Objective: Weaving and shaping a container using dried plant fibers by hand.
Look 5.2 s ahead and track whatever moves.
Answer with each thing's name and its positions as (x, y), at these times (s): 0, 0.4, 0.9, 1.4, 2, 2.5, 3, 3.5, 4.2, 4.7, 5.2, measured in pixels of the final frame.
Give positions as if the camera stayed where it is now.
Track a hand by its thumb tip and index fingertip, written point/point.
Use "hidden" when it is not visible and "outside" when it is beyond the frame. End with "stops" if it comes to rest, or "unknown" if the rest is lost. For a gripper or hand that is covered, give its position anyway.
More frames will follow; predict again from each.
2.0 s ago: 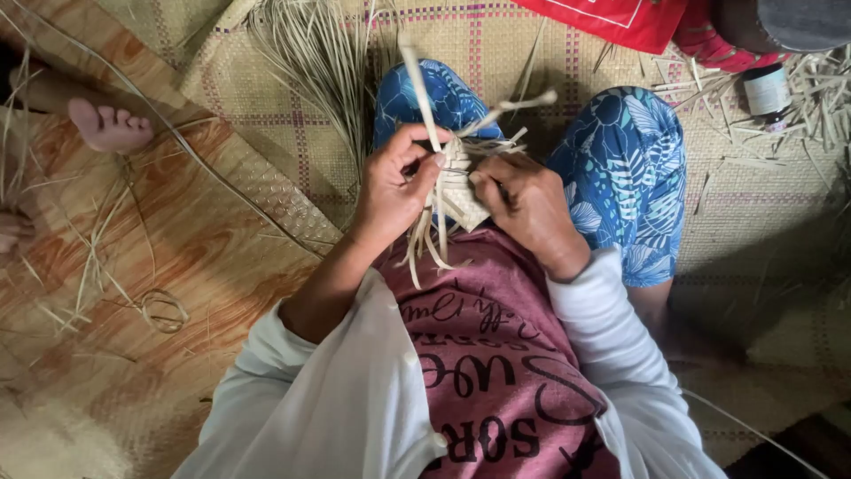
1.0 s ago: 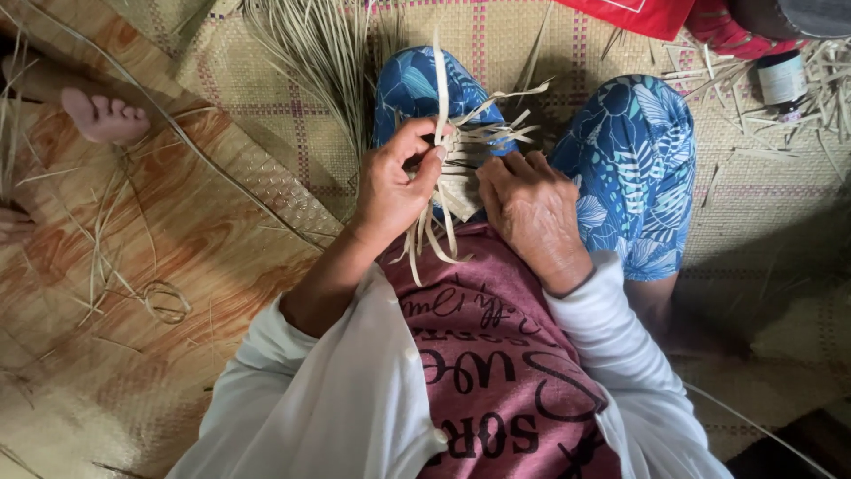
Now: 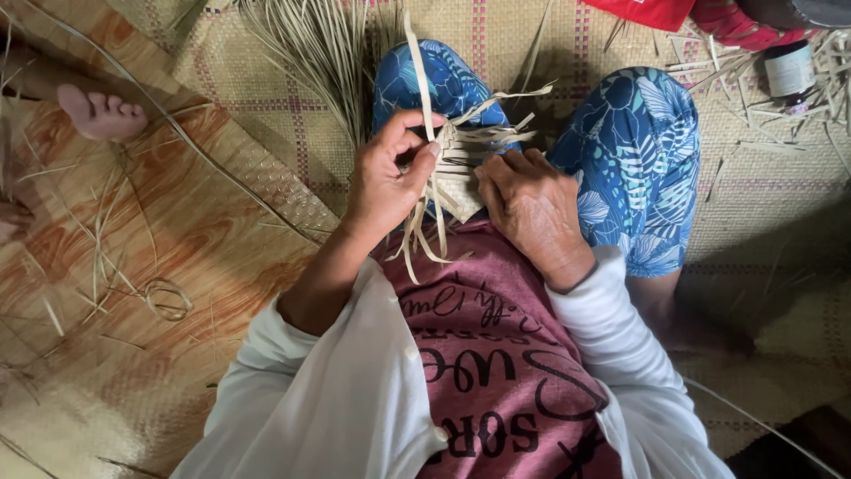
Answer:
small woven fiber basket: (453, 176) (455, 176) (450, 188) (441, 183) stops
thin metal weaving tool with dark handle: hidden hidden (458, 165) (450, 168) (451, 169) (445, 168) (441, 170) (442, 169) (443, 171) stops
left hand: (434, 149)/(439, 121) (436, 151)/(447, 129) (443, 154)/(455, 125) (418, 118)/(425, 99) (401, 156)/(412, 146) (380, 173)/(391, 160) (394, 186)/(400, 176) (397, 184)/(408, 177) (397, 184)/(407, 177) (398, 182)/(410, 177) (409, 177)/(406, 161)
right hand: (481, 169)/(494, 183) (483, 172)/(490, 185) (467, 170)/(471, 180) (468, 178)/(464, 159) (463, 177)/(467, 169) (457, 174)/(470, 182) (454, 177)/(465, 180) stops

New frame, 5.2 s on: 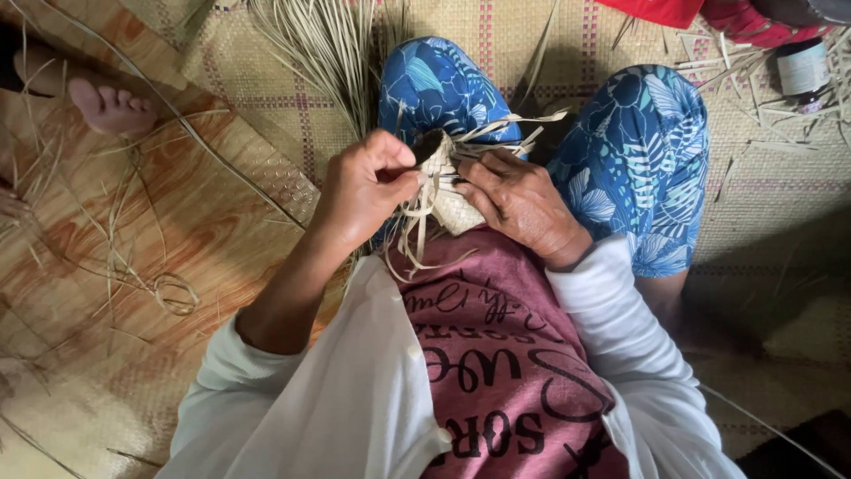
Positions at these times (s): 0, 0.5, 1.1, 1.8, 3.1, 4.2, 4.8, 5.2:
small woven fiber basket: (445, 184) (448, 189) (444, 191) (448, 200) (447, 196) (449, 195) (452, 165) (444, 158)
thin metal weaving tool with dark handle: (453, 176) (456, 179) (458, 183) (475, 199) (522, 196) (575, 207) (532, 173) (497, 159)
left hand: (415, 177)/(412, 161) (419, 176)/(417, 180) (423, 188)/(418, 152) (426, 183)/(425, 173) (416, 196)/(418, 194) (423, 181)/(423, 191) (439, 181)/(429, 177) (430, 148)/(433, 160)
right hand: (456, 183)/(466, 183) (467, 190)/(479, 194) (469, 194)/(471, 196) (482, 206)/(477, 204) (524, 201)/(523, 203) (577, 213)/(571, 213) (534, 189)/(536, 169) (473, 167)/(478, 150)

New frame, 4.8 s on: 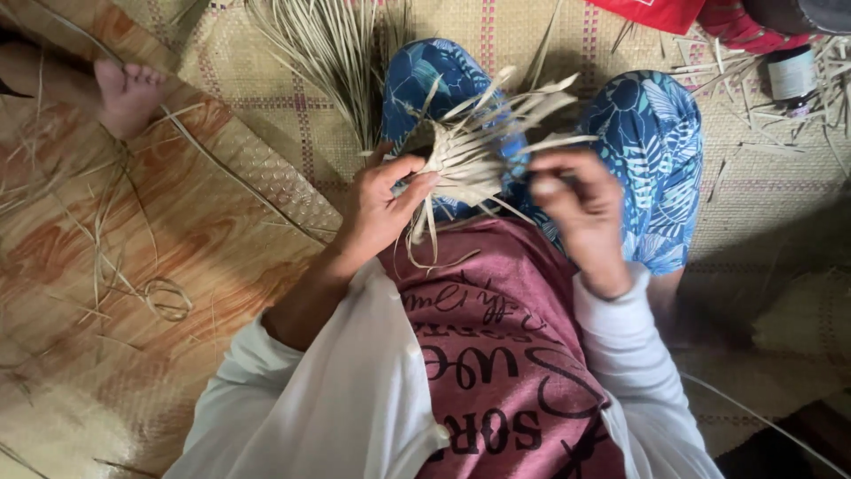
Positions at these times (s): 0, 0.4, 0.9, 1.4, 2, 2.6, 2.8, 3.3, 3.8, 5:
small woven fiber basket: (452, 162) (443, 155) (458, 133) (464, 116) (473, 116) (478, 141) (472, 139) (471, 133) (470, 134) (473, 142)
thin metal weaving tool with dark handle: (532, 170) (497, 156) (496, 153) (495, 151) (502, 148) (536, 116) hidden hidden hidden (488, 139)
left hand: (439, 178)/(429, 174) (430, 145)/(432, 157) (433, 142)/(430, 141) (455, 130)/(468, 125) (467, 128)/(464, 112) (462, 107)/(455, 139) (453, 96)/(449, 143) (451, 123)/(457, 132) (451, 123)/(457, 137) (473, 153)/(483, 148)
right hand: (534, 186)/(536, 166) (473, 164)/(478, 146) (632, 143)/(634, 131) (471, 154)/(479, 158) (481, 144)/(485, 168) (564, 118)/(534, 114) (499, 151)/(502, 146) (508, 142)/(517, 147) (505, 139)/(517, 152) (491, 148)/(492, 136)

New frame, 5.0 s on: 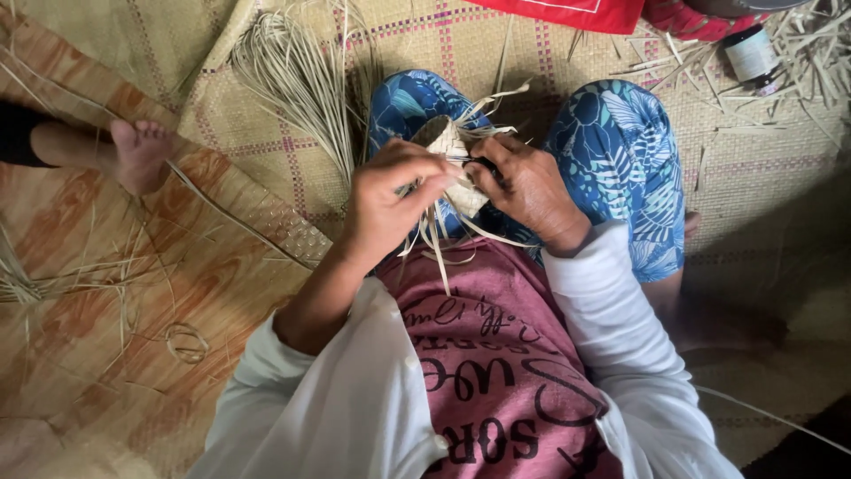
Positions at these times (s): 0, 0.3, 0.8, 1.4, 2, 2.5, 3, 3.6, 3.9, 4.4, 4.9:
small woven fiber basket: (451, 165) (452, 167) (450, 166) (453, 165) (455, 165) (457, 168) (458, 167) (455, 168) (457, 172) (462, 179) (460, 180)
thin metal weaving tool with dark handle: (468, 161) (467, 159) (466, 161) (467, 160) (468, 161) (467, 165) (479, 166) (475, 172) (477, 169) (482, 171) (487, 171)
left hand: (448, 175)/(456, 169) (420, 172)/(418, 153) (417, 175)/(423, 168) (423, 174)/(430, 162) (428, 167)/(425, 155) (437, 156)/(433, 157) (440, 158)/(437, 155) (435, 171)/(434, 142) (437, 169)/(438, 160) (442, 173)/(440, 164) (442, 182)/(438, 169)
right hand: (471, 169)/(472, 157) (472, 170)/(474, 160) (472, 170)/(472, 162) (478, 168)/(476, 164) (480, 169)/(472, 166) (471, 173)/(470, 171) (486, 170)/(488, 169) (476, 185)/(483, 180) (482, 177)/(492, 178) (493, 179)/(496, 177) (493, 179)/(502, 181)

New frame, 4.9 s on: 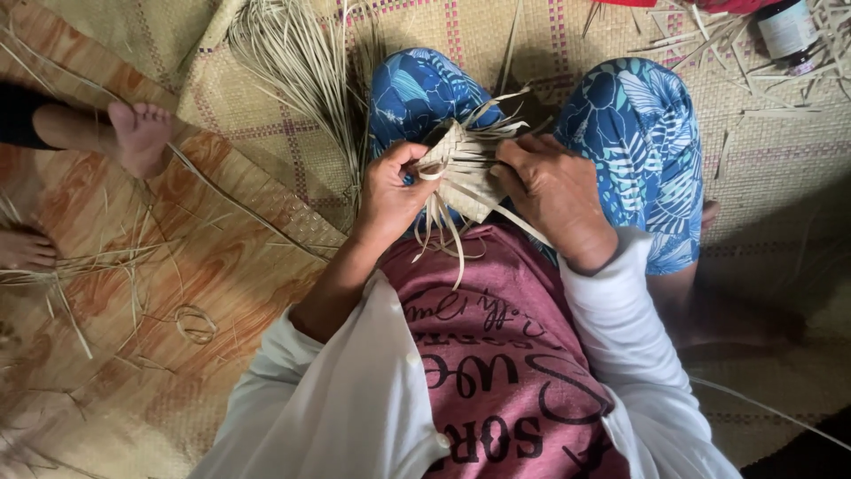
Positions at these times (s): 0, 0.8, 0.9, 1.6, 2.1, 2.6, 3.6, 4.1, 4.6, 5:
small woven fiber basket: (461, 170) (457, 169) (457, 169) (460, 168) (462, 170) (435, 138) (443, 142) (441, 138) stops
thin metal weaving tool with dark handle: (489, 161) (551, 171) (555, 172) (561, 175) (556, 177) (481, 142) (488, 130) (486, 128) (495, 118) (481, 141)
left hand: (443, 172)/(439, 159) (435, 169)/(424, 161) (437, 169)/(426, 161) (437, 156)/(433, 168) (442, 161)/(437, 173) (409, 143)/(424, 154) (433, 158)/(425, 157) (397, 117)/(404, 159) (429, 138)/(425, 150) (426, 128)/(426, 145)
right hand: (496, 169)/(505, 171) (561, 181)/(566, 179) (563, 181)/(567, 179) (569, 188)/(574, 185) (565, 189)/(562, 184) (460, 145)/(462, 126) (472, 140)/(472, 143) (471, 135)/(471, 141) (480, 117)/(480, 121) (461, 147)/(468, 135)

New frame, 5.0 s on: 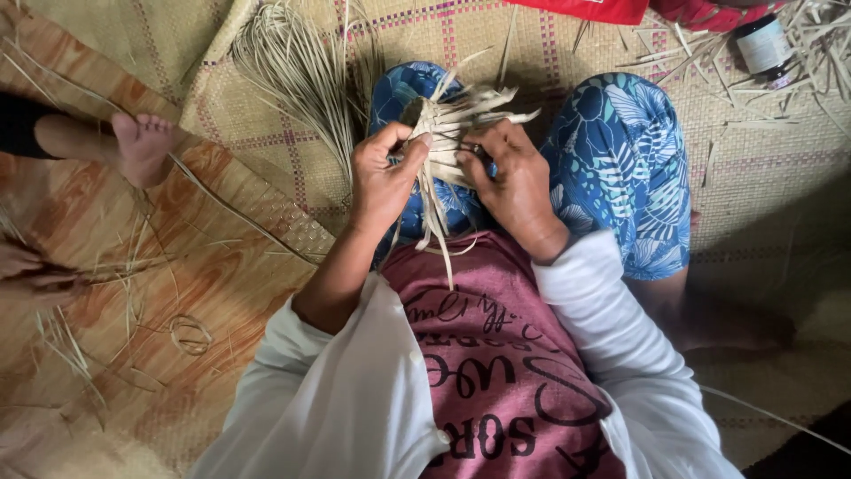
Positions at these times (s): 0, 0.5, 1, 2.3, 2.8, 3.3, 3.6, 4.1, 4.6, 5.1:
small woven fiber basket: (443, 142) (441, 138) (443, 146) (432, 124) (426, 121) (432, 126) (436, 132) (438, 134) (436, 133) (417, 129)
thin metal weaving tool with dark handle: (479, 150) (488, 139) (499, 147) (491, 137) (627, 105) (482, 135) (483, 131) (487, 136) (483, 156) (608, 139)
left hand: (427, 138)/(427, 153) (429, 150)/(435, 145) (411, 140)/(425, 138) (430, 139)/(443, 129) (415, 133)/(426, 119) (424, 137)/(428, 120) (426, 138)/(430, 124) (432, 142)/(434, 144) (428, 138)/(434, 139) (399, 128)/(396, 137)
right hand: (460, 156)/(467, 145) (466, 147)/(469, 144) (478, 143)/(478, 143) (458, 148)/(465, 149) (597, 96)/(594, 111) (467, 131)/(464, 123) (468, 136)/(468, 122) (473, 135)/(468, 132) (460, 167)/(458, 172) (577, 131)/(568, 132)

